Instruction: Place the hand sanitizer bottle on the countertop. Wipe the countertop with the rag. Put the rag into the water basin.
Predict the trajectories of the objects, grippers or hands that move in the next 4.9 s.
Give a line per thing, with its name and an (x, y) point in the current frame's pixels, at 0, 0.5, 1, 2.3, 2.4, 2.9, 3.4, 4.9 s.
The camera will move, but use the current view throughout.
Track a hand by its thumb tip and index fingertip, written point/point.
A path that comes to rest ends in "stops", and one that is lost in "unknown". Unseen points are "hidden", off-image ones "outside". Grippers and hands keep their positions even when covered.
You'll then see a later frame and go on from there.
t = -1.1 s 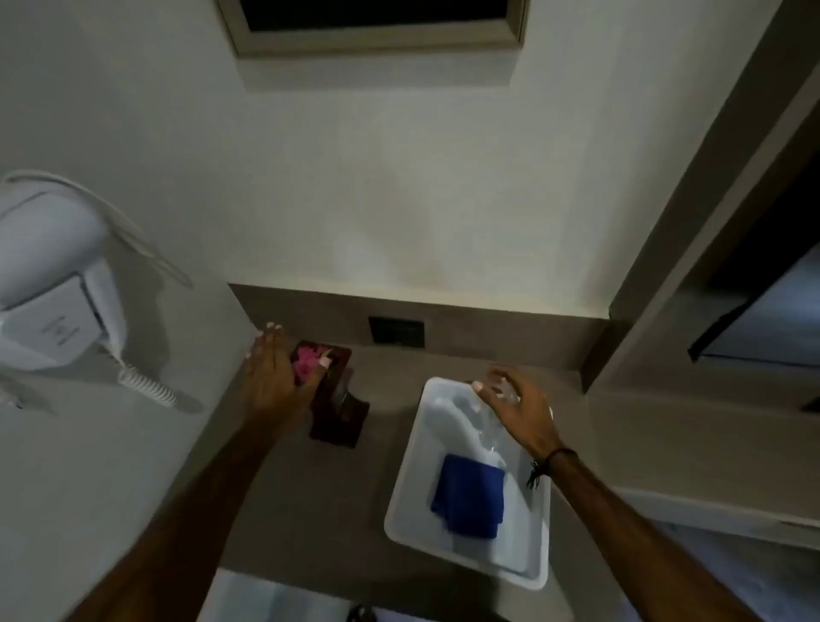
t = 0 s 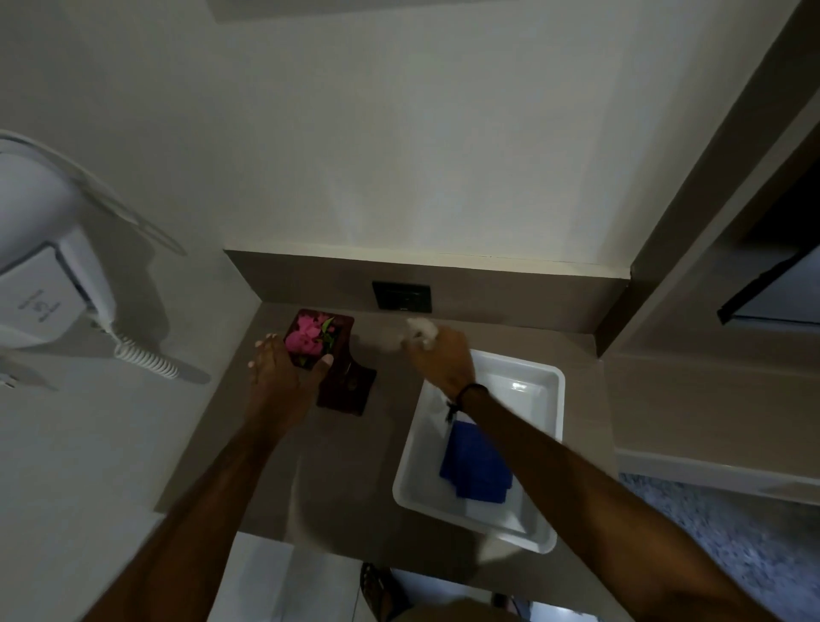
clear spray sanitizer bottle: (424, 344) (487, 370) stops
blue rag: (475, 463) (475, 463) (468, 468) (342, 373) (345, 366) (358, 381) (348, 377) (484, 463)
left hand: (324, 360)/(282, 343) (328, 362)/(274, 338) (328, 359)/(271, 338) (328, 358)/(276, 334) (329, 359)/(275, 334) (329, 359)/(275, 335) (328, 358)/(274, 336) (466, 451)/(453, 453)
right hand: (404, 337)/(415, 354) (481, 340)/(481, 356) (469, 458)/(493, 446) (352, 369)/(351, 375) (351, 370)/(350, 358) (363, 392)/(357, 390) (358, 385)/(352, 378) (494, 455)/(505, 449)

